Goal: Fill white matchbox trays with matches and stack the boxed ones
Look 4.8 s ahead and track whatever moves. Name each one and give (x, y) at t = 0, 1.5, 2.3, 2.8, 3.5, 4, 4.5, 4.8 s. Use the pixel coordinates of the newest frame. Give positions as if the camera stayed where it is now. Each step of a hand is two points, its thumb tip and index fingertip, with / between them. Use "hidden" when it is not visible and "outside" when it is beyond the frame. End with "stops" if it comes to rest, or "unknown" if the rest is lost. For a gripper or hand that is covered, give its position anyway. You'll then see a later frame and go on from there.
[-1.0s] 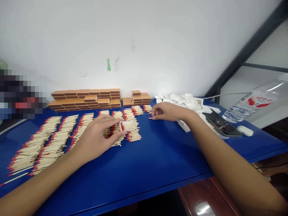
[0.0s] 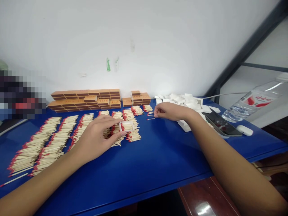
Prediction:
a few red-tipped matches: (151, 119) (149, 121) (136, 113) hidden hidden hidden hidden hidden
a few red-tipped matches: hidden hidden hidden (151, 114) (151, 115) (140, 114) (128, 123) hidden
right hand: (158, 117)/(157, 118) (150, 121)/(153, 121) (139, 112)/(140, 113) (153, 115)/(154, 115) (152, 116)/(155, 116) (141, 114)/(146, 116) (131, 124)/(132, 125) (148, 107)/(149, 109)

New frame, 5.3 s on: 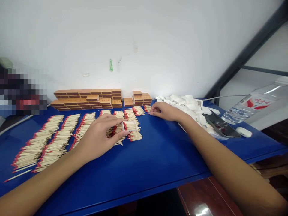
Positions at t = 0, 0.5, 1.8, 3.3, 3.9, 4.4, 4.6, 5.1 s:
right hand: (152, 114)/(153, 115) (147, 113)/(150, 114) (152, 112)/(150, 112) (146, 112)/(145, 112) (152, 111)/(150, 112) (152, 111)/(150, 112) (152, 111)/(150, 112) (152, 114)/(155, 114)

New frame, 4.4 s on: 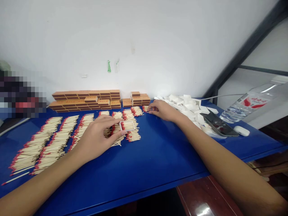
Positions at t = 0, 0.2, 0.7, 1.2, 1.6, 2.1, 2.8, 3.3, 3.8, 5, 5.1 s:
white matchbox tray with matches: (127, 125) (127, 126) (128, 126) (127, 126) (127, 125) (127, 127) (128, 127) (126, 126) (125, 125) (120, 116) (120, 117)
orange matchbox sleeve: (104, 103) (104, 103) (104, 103) (104, 103) (104, 103) (104, 103) (104, 103) (104, 103) (109, 99) (133, 115) (133, 116)
a few red-tipped matches: hidden (147, 111) (149, 113) (139, 113) (128, 125) (128, 126) hidden hidden hidden hidden hidden
left hand: (126, 132)/(124, 123) (126, 132)/(125, 122) (126, 132)/(124, 125) (126, 132)/(124, 123) (125, 132)/(125, 122) (126, 133)/(124, 128) (127, 133)/(127, 126) (125, 131)/(124, 122) (124, 130)/(123, 120) (118, 121)/(116, 114) (118, 122)/(116, 114)
right hand: (151, 112)/(148, 112) (151, 112)/(149, 112) (151, 114)/(154, 114) (139, 111)/(141, 113) (130, 125)/(132, 127) (130, 128)/(132, 128) (131, 124)/(132, 126) (123, 108)/(124, 109) (111, 105)/(115, 99) (137, 122)/(134, 112) (136, 122)/(133, 112)

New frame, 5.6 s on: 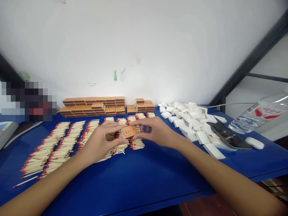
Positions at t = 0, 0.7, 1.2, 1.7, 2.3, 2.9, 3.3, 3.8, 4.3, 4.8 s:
orange matchbox sleeve: (130, 131) (132, 124) (130, 106) hidden hidden hidden hidden hidden hidden hidden
left hand: (129, 142)/(130, 128) (127, 134)/(121, 125) (120, 128)/(120, 125) (120, 130)/(121, 127) (121, 130)/(122, 128) stops
right hand: (134, 139)/(129, 126) (135, 130)/(132, 121) (130, 106)/(133, 103) (131, 105)/(131, 105) (137, 100)/(142, 99) (131, 103)/(132, 102) (129, 105)/(125, 104) (128, 105)/(126, 105) (129, 104)/(127, 104) (134, 103)/(134, 105)

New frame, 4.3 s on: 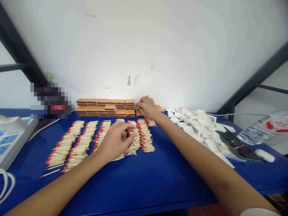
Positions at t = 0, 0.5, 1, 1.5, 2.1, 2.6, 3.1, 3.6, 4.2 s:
right hand: (140, 107)/(137, 106) (144, 106)/(143, 108) (155, 104)/(161, 104) (153, 106)/(160, 105) (155, 104)/(160, 104) (141, 106)/(143, 107) (131, 117)/(132, 112) (131, 119)/(132, 111) (153, 104)/(158, 106)

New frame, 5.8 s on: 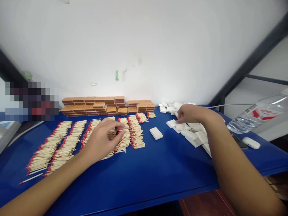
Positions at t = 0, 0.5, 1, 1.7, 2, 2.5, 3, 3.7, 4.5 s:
white matchbox tray: (151, 118) (137, 129) (132, 133) (129, 127) (130, 128) (129, 128) (131, 130) stops
a few red-tipped matches: hidden hidden hidden (151, 117) (152, 117) (150, 116) (132, 128) hidden hidden
left hand: (124, 131)/(125, 129) (133, 142)/(131, 129) (130, 139)/(130, 130) (126, 134)/(125, 124) (126, 134)/(126, 125) stops
right hand: (178, 122)/(181, 121) (146, 126)/(151, 128) (139, 131)/(147, 134) (154, 118)/(155, 118) (154, 119)/(157, 119) (152, 117)/(155, 118) (138, 130)/(141, 132) (142, 125)/(143, 125) (155, 119)/(155, 118)

